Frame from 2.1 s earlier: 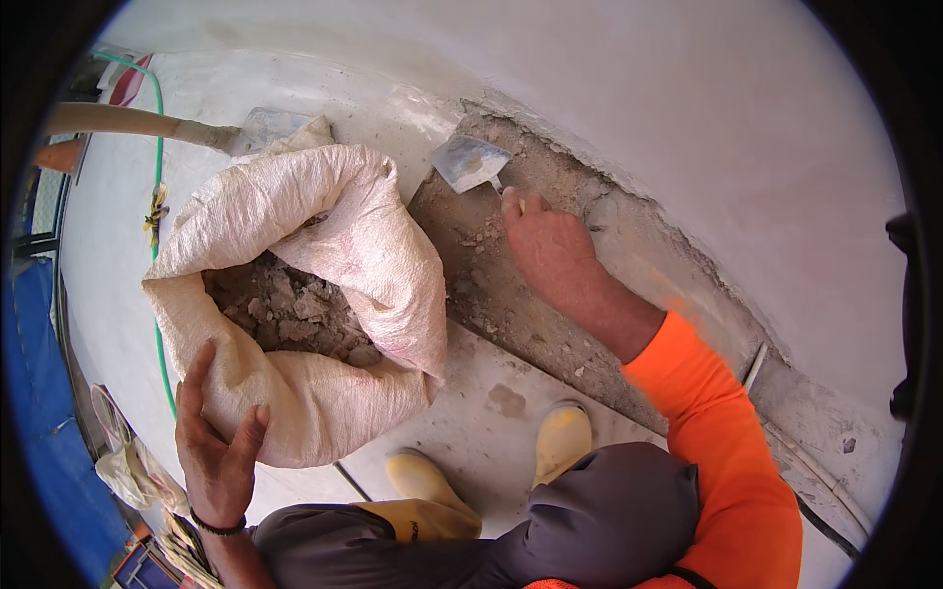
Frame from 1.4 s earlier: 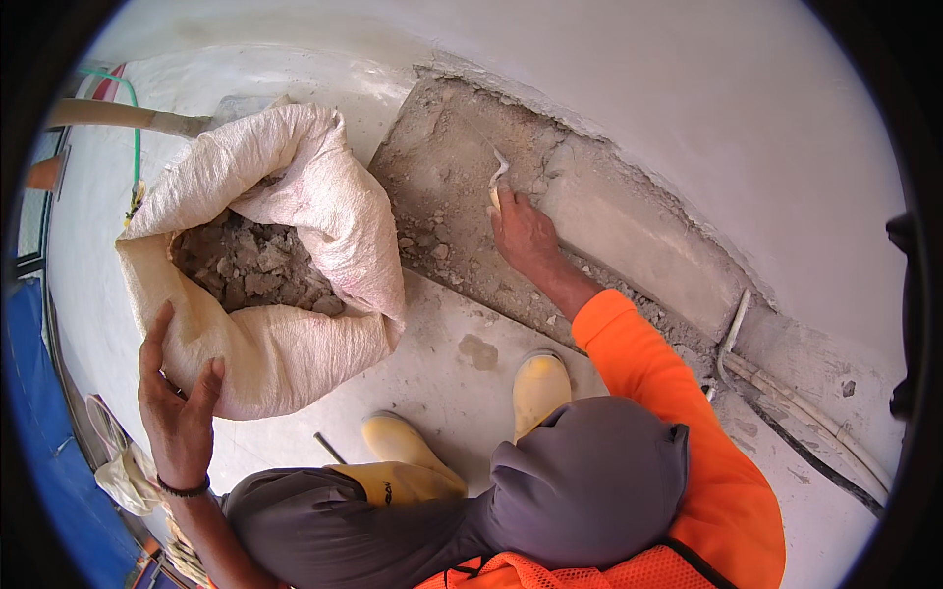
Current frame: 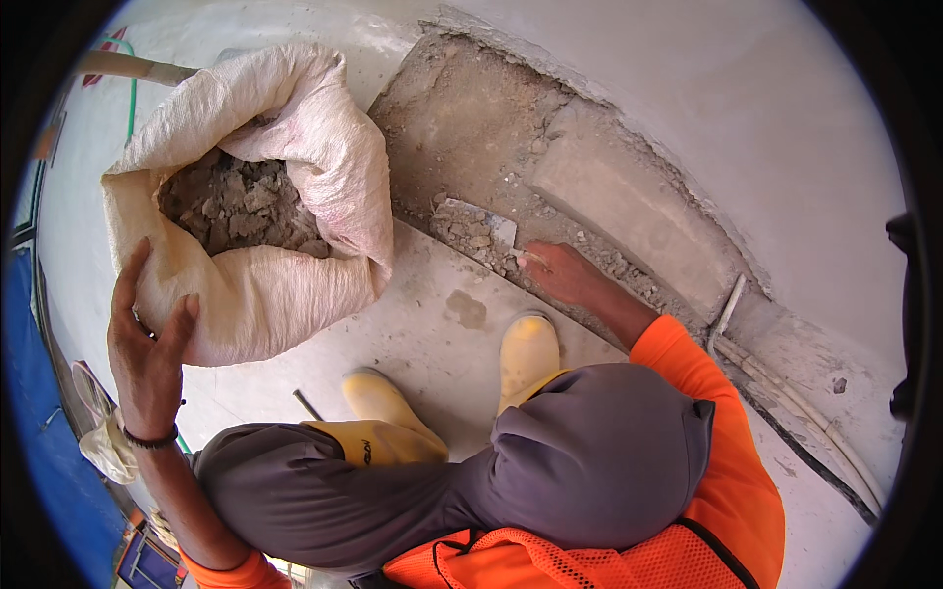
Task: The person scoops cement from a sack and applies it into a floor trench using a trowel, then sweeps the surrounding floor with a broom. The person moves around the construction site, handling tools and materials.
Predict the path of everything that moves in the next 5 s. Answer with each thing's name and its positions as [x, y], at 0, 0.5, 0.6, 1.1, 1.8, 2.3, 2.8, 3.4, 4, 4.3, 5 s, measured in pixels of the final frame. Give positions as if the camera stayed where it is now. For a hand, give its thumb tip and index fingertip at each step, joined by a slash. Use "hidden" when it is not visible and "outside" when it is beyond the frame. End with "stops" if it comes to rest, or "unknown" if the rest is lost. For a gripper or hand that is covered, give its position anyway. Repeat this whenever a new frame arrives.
steel trowel with wooden handle: [488, 231] [496, 208] [326, 200] [497, 148] [548, 251] [521, 250] [248, 163] [505, 314] [482, 209] [503, 158] [458, 206]
white woven sack of rubble: [250, 203] [229, 218] [222, 224] [240, 219] [264, 202] [256, 204] [252, 220] [264, 205] [261, 200] [260, 205] [252, 216]
left hand: [185, 299]/[150, 244] [204, 303]/[154, 237] [204, 299]/[153, 235] [192, 303]/[148, 243] [191, 285]/[156, 221] [193, 290]/[156, 228] [194, 293]/[159, 229] [187, 279]/[152, 223] [192, 273]/[150, 215] [190, 275]/[150, 218] [190, 285]/[149, 227]
right hand: [522, 260]/[529, 257] [613, 233]/[621, 256] [522, 198]/[539, 209] [558, 239]/[558, 203] [575, 293]/[581, 274] [561, 282]/[559, 270] [380, 216]/[361, 183] [559, 340]/[546, 318] [523, 271]/[523, 247] [518, 222]/[525, 198] [496, 248]/[500, 228]

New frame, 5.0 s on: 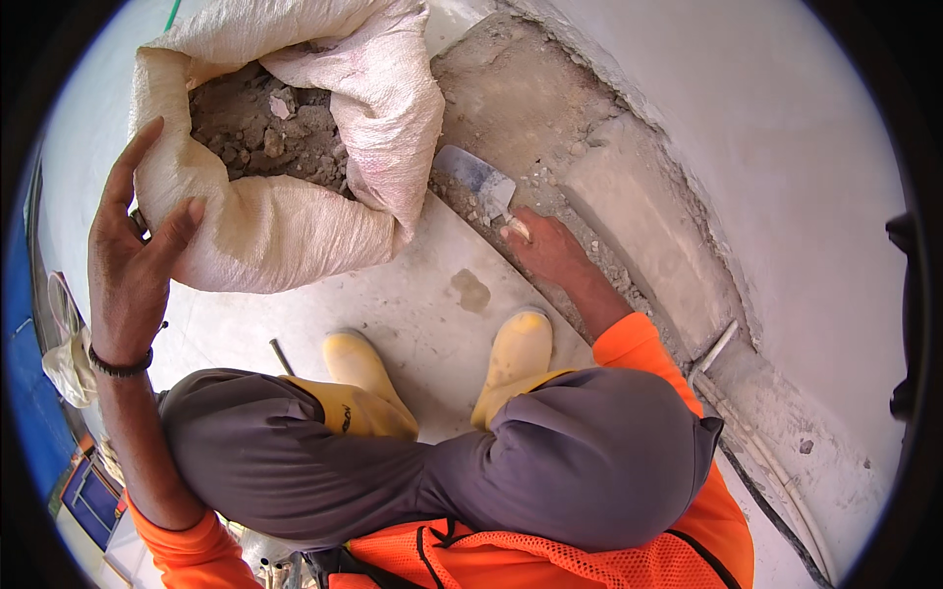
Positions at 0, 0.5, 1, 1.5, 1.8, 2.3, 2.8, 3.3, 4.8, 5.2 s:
steel trowel with wooden handle: [488, 186] [540, 200] [548, 133] [538, 172] stops
white woven sack of rubble: [283, 140] [262, 114] [233, 130] [197, 120] [81, 196] hidden hidden hidden [43, 369] hidden
left hand: [195, 201]/[165, 127] [216, 192]/[178, 108] [245, 223]/[237, 205] [231, 256]/[214, 243] [127, 334]/[130, 336] [85, 420]/[108, 414] [28, 380]/[52, 382] unknown
right hand: [511, 237]/[519, 218] [594, 271]/[586, 260] [538, 186]/[562, 160] [437, 57]/[429, 53] [362, 62]/[384, 86] [430, 45]/[485, 81] unknown

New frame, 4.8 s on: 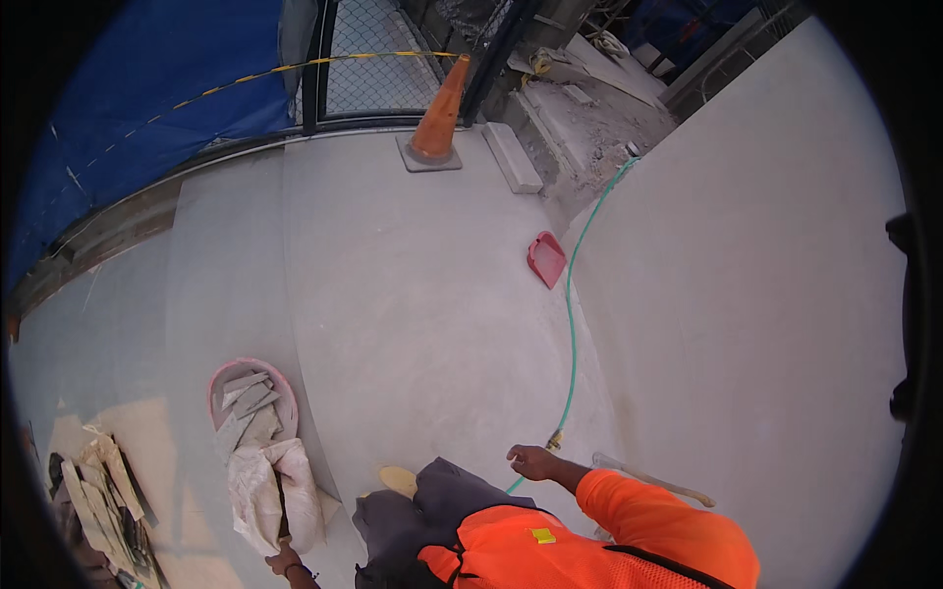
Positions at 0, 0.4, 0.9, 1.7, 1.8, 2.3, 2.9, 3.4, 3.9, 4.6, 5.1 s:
white woven sack of rubble: [276, 498] [281, 464] stops
shovel with long wooden handle: [645, 479] [645, 479] [645, 479] [645, 479] [645, 479] [644, 482] [655, 500] [646, 471] [632, 520] [624, 469] [539, 438]
left hand: [285, 545]/[276, 557] [364, 495]/[366, 493] [391, 509]/[377, 512] [581, 438]/[563, 435] [593, 426]/[574, 423] [606, 457]/[597, 453] [641, 472]/[628, 470] [667, 473]/[647, 478] [656, 502]/[648, 503] [668, 510]/[664, 511] [617, 461]/[614, 462]
right hand: [524, 460]/[523, 452] [526, 506]/[526, 498] [505, 575]/[505, 572] [615, 522]/[614, 519] [634, 518]/[637, 518] [689, 502]/[689, 499] [690, 536]/[687, 534] [697, 505]/[696, 499] [716, 576]/[720, 564] [689, 549]/[689, 546] outside

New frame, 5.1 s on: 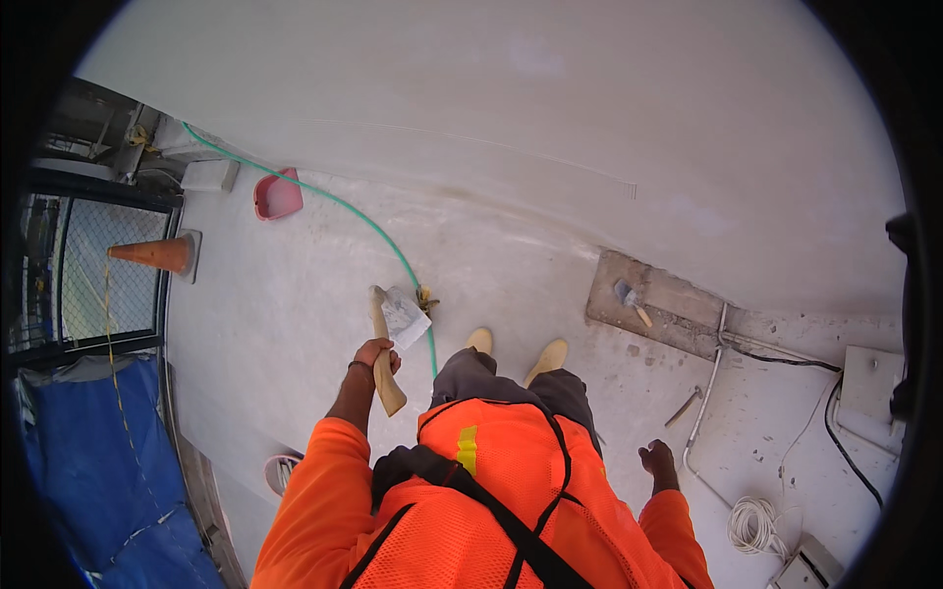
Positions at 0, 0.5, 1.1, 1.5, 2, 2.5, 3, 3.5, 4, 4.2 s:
steel trowel with wooden handle: [631, 299] [631, 299] [631, 299] [631, 299] [631, 299] [631, 299] [608, 339] [569, 422] [691, 399] [693, 396]
shovel with long wooden handle: [383, 339] [343, 356] [378, 343] [379, 348] [352, 353] stops
long steel chisel: [590, 425] [590, 425] [590, 425] [590, 425] [590, 425] [590, 425] [590, 425] [576, 430] [665, 427] [667, 421]
left hand: [391, 341]/[388, 346] [316, 394]/[320, 387] [446, 420]/[438, 405] [448, 457]/[454, 451] [507, 505]/[494, 497] [607, 454]/[599, 445] [614, 446]/[608, 432] stops
right hand: [639, 451]/[651, 447] [582, 500]/[588, 498] [604, 516]/[605, 513] [612, 513]/[612, 511] [647, 467]/[648, 465] [642, 337]/[646, 326] [615, 366]/[620, 358] [580, 437]/[582, 431] [671, 418]/[677, 418] [674, 414]/[681, 414]

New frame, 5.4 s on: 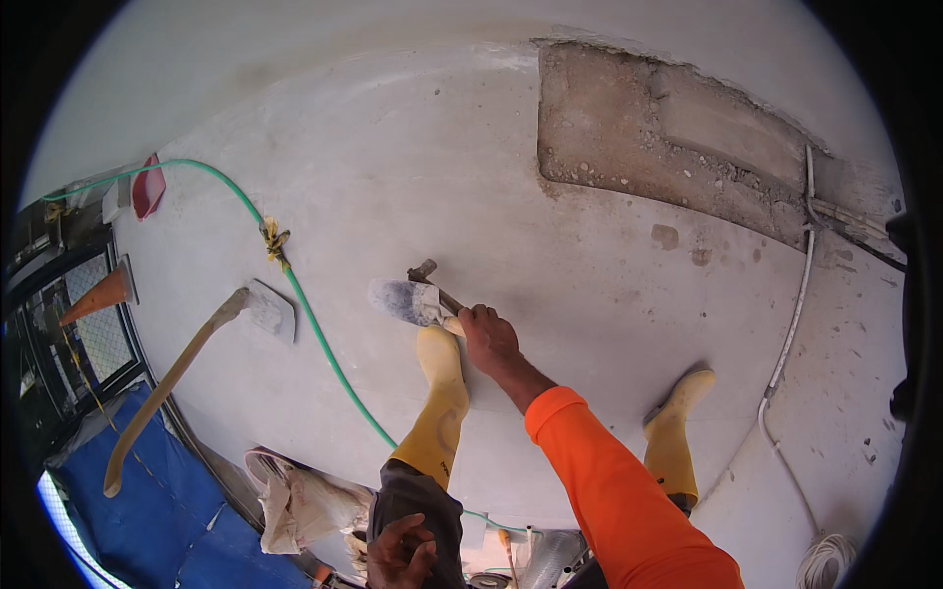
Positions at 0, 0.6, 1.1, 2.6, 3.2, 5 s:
steel trowel with wooden handle: [421, 306] [490, 256] [551, 149] [570, 184] [553, 178] [300, 303]
hammer with wooden handle: [442, 294] [338, 290] stops
long steel chisel: [460, 312] [315, 319] stops
left hand: [431, 546]/[418, 516] [373, 525]/[367, 498] [388, 513]/[379, 483] [405, 511]/[397, 481] [403, 516]/[394, 487] [379, 520]/[372, 492]
right hand: [475, 335]/[468, 316] [508, 301]/[530, 289] [572, 180]/[585, 167] [593, 217]/[598, 231] [573, 197]/[583, 217] [474, 404]/[475, 376]

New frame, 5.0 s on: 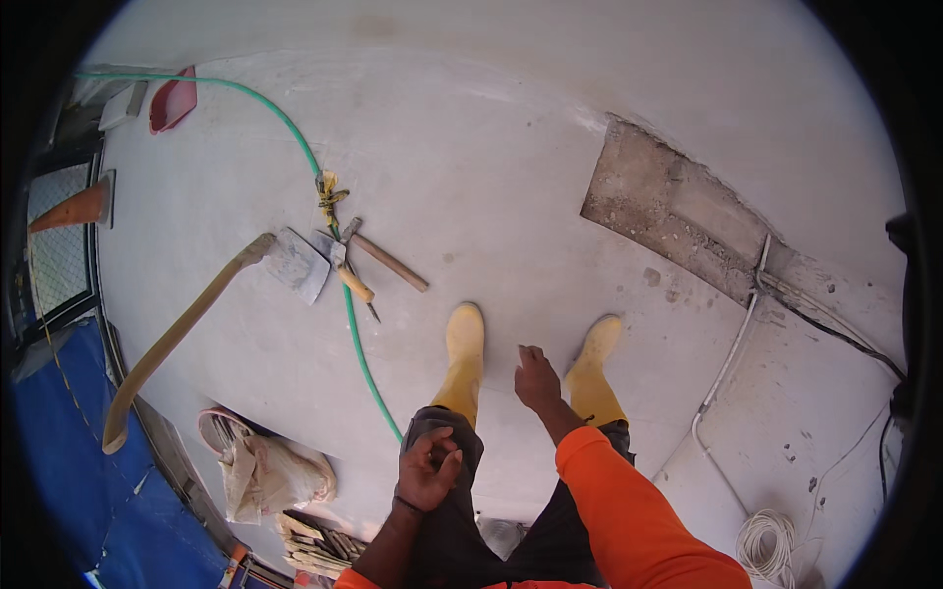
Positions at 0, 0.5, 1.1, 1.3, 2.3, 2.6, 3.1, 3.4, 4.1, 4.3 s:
left hand: [460, 460]/[452, 435] [450, 482]/[455, 447] [503, 479]/[515, 453] [585, 493]/[590, 469] [554, 532]/[560, 527] [451, 552]/[458, 545] [420, 588]/[426, 578] [344, 574]/[339, 563] outside outside
right hand: [513, 372]/[516, 351] [604, 567]/[614, 559] outside outside/[438, 587] outside outside outside outside outside outside

